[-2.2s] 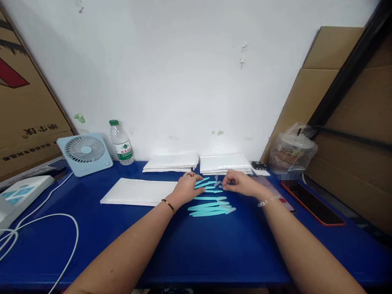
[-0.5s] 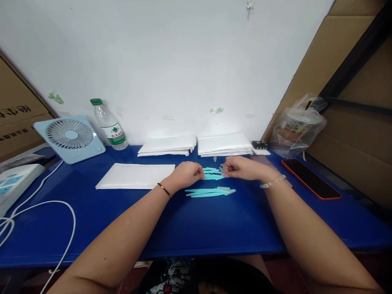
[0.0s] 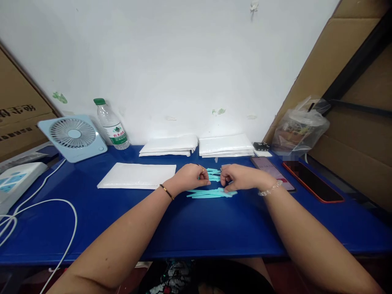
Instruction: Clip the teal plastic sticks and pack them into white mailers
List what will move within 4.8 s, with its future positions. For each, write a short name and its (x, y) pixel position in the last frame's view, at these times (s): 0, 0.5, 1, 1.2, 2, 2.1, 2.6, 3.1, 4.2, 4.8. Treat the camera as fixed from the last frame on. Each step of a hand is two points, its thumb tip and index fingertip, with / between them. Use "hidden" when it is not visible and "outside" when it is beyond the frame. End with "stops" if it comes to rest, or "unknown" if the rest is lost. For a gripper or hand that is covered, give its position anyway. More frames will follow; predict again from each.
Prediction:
bunch of teal plastic sticks: (210, 183) (210, 183) (210, 183) (210, 183) (210, 183) (210, 183) (210, 183) (210, 183) (214, 194) (211, 195)
left hand: (210, 184)/(206, 183) (211, 179)/(207, 180) (214, 187)/(208, 182) (213, 193)/(209, 192) (214, 187)/(211, 185) (211, 182)/(207, 184) (204, 163)/(203, 168) (202, 161)/(201, 166) (225, 214)/(225, 188) (209, 190)/(209, 187)
right hand: (227, 192)/(225, 188) (228, 177)/(226, 178) (229, 191)/(230, 185) (226, 195)/(227, 192) (225, 188)/(226, 185) (226, 183)/(227, 182) (230, 153)/(229, 152) (224, 153)/(225, 156) (218, 171)/(219, 172) (226, 168)/(228, 169)

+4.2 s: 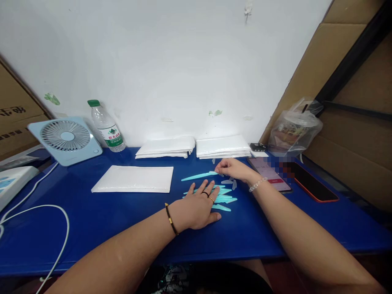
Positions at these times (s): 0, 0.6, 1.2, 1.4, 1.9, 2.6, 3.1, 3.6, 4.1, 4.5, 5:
left hand: (223, 217)/(222, 189) (207, 192)/(206, 189) (206, 178)/(202, 180) (202, 166)/(204, 176) (202, 168)/(201, 175) (208, 187)/(206, 181) (205, 185)/(203, 186) (199, 174)/(196, 175) (206, 186)/(204, 180) (206, 187)/(204, 190) (200, 174)/(200, 175)
right hand: (215, 172)/(216, 174) (224, 169)/(226, 170) (226, 167)/(224, 166) (224, 159)/(223, 162) (217, 163)/(216, 166) (225, 173)/(223, 173) (223, 167)/(222, 168) (220, 169)/(218, 170) (226, 182)/(227, 182) (224, 167)/(224, 165) (230, 170)/(231, 167)

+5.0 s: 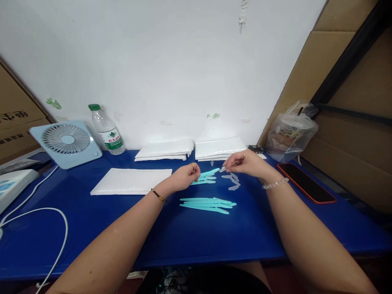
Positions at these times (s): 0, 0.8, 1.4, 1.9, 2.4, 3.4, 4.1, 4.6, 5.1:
teal plastic stick: hidden hidden hidden (207, 199) (207, 199) (207, 199) (211, 178) (201, 167) hidden
left hand: (198, 176)/(199, 177) (196, 175)/(196, 177) (213, 205)/(208, 198) (205, 175)/(201, 177) (205, 175)/(200, 178) (198, 176)/(196, 177) (207, 181)/(205, 182) (200, 170)/(197, 171) (198, 175)/(196, 174)
right hand: (227, 172)/(228, 169) (226, 171)/(225, 170) (235, 168)/(231, 166) (225, 160)/(229, 162) (220, 163)/(223, 164) (217, 165)/(213, 165) (222, 155)/(218, 156) (216, 160)/(213, 159) (224, 173)/(224, 172)

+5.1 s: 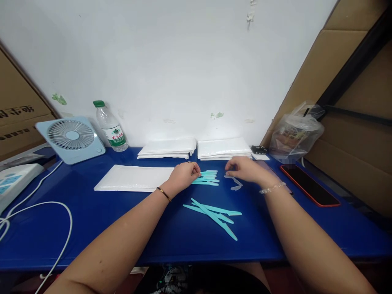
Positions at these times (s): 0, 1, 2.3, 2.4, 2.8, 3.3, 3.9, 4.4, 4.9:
teal plastic stick: (217, 221) (217, 221) (217, 221) (217, 221) (218, 220) (214, 164) (207, 165) hidden hidden
teal plastic stick: (209, 213) (209, 213) (209, 213) (209, 213) (209, 213) (209, 213) (209, 213) (212, 211) (212, 186)
teal plastic stick: (216, 210) (205, 169) hidden hidden hidden hidden hidden hidden hidden
clear plastic cap: (238, 181) (238, 181) (238, 181) (244, 183) (247, 184) (234, 155) (217, 160) hidden hidden
clear plastic cap: (229, 176) (226, 159) hidden hidden hidden hidden hidden hidden hidden
left hand: (201, 174)/(199, 173) (202, 168)/(202, 171) (203, 174)/(205, 170) (208, 177)/(208, 173) (211, 217)/(211, 211) (208, 167)/(209, 175) (204, 165)/(206, 172) (212, 216)/(213, 202) (209, 187)/(206, 187)
right hand: (227, 173)/(227, 171) (227, 160)/(224, 159) (233, 176)/(233, 176) (238, 180)/(236, 180) (248, 182)/(244, 176) (234, 151)/(235, 150) (221, 158)/(223, 158) (233, 186)/(235, 184) (235, 191)/(234, 188)

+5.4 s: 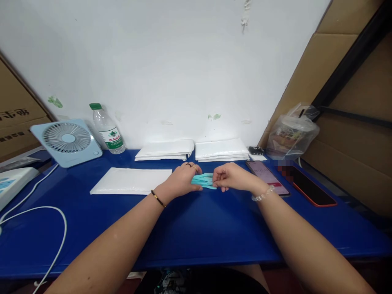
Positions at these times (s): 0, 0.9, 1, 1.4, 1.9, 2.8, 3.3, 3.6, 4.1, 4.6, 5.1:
white padded mailer: (132, 181) (132, 181) (132, 181) (132, 181) (148, 183) (167, 161) (173, 160) (184, 157) (181, 150) (186, 146) (184, 155)
bunch of teal plastic sticks: (203, 180) (198, 183) (198, 181) (204, 181) (212, 167) (205, 182) (207, 171) (202, 162) hidden hidden hidden
left hand: (202, 188)/(201, 176) (197, 191)/(198, 178) (193, 197)/(198, 169) (197, 186)/(197, 171) (140, 192)/(153, 174) (158, 149)/(165, 147) (173, 152)/(177, 152) (181, 148)/(185, 145) (171, 139)/(183, 130) (175, 145)/(180, 135) (161, 146)/(179, 138)
right hand: (214, 187)/(215, 186) (208, 186)/(203, 180) (209, 184)/(205, 180) (209, 180)/(210, 179) (213, 170)/(214, 172) (207, 179)/(211, 181) (214, 173)/(213, 168) (208, 156)/(203, 154) (188, 139)/(190, 134) (198, 130)/(194, 126) (187, 158)/(181, 152)

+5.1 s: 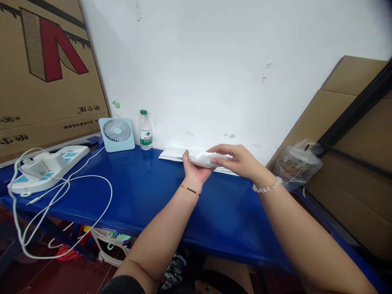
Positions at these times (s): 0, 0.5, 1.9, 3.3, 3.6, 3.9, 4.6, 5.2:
white padded mailer: (207, 158) (197, 163) (203, 155) (192, 134) (200, 143) (196, 130) (161, 176) (162, 175)
bunch of teal plastic sticks: hidden hidden hidden (224, 171) (217, 180) (215, 182) (212, 189) (220, 194)
left hand: (190, 149)/(204, 147) (184, 152)/(198, 151) (183, 154)/(188, 155) (192, 110)/(190, 111) (210, 126)/(203, 121) (215, 131)/(209, 125) (205, 183)/(201, 169) (219, 206)/(222, 184)
right hand: (214, 159)/(208, 155) (210, 173)/(207, 169) (226, 150)/(224, 150) (236, 168)/(234, 173) (231, 168)/(230, 176) (229, 168)/(227, 177) (225, 173)/(222, 179) (235, 178)/(229, 173)

